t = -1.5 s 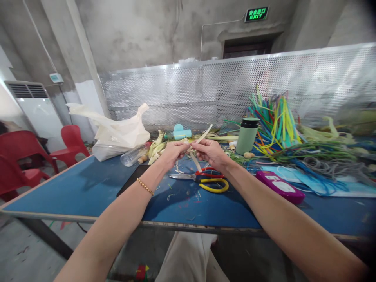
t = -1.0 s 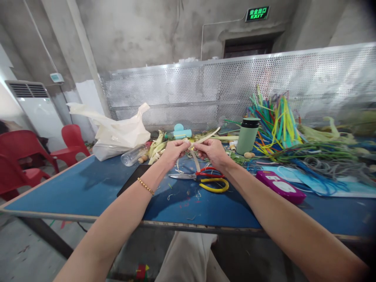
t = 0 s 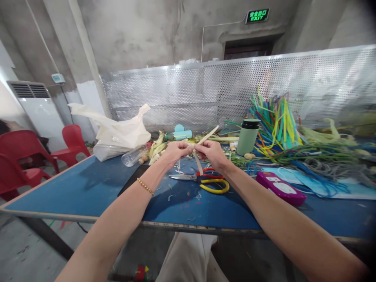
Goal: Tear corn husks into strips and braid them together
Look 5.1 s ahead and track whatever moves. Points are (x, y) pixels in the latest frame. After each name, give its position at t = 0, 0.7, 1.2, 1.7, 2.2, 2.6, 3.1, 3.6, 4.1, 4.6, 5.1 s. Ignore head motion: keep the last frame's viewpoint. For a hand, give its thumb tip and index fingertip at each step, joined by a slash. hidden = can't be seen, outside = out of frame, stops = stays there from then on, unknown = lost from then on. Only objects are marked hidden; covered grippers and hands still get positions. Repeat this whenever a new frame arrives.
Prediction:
left hand: (197, 149)/(191, 153) (196, 147)/(192, 149) (194, 147)/(192, 151) (189, 147)/(191, 150) (188, 146)/(190, 146) (195, 147)/(192, 152) (194, 146)/(190, 150) (194, 146)/(188, 151) (192, 144)/(189, 148) (193, 145)/(192, 148) (195, 146)/(192, 147)

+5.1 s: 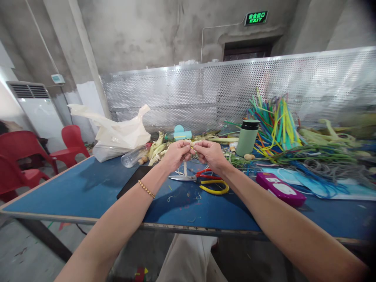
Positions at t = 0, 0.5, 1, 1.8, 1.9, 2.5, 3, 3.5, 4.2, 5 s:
left hand: (194, 146)/(192, 148) (194, 146)/(192, 146) (196, 147)/(193, 150) (197, 146)/(194, 150) (197, 147)/(194, 149) (198, 153)/(196, 155) (198, 157)/(196, 159) (195, 153)/(192, 157) stops
right hand: (193, 146)/(193, 147) (192, 145)/(193, 148) (194, 144)/(197, 147) (194, 142)/(197, 146) (195, 142)/(197, 146) (193, 147)/(194, 149) (193, 149)/(196, 150) (192, 147)/(197, 154) (194, 152)/(196, 154) (193, 146)/(196, 150)

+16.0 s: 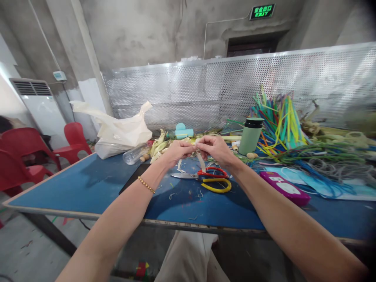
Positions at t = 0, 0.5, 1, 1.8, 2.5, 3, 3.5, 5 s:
left hand: (200, 148)/(192, 155) (200, 149)/(193, 156) (197, 147)/(195, 150) (196, 146)/(195, 145) (197, 149)/(195, 148) stops
right hand: (195, 145)/(198, 148) (196, 145)/(198, 148) (199, 141)/(198, 144) (201, 138)/(201, 138) (193, 147)/(197, 151) stops

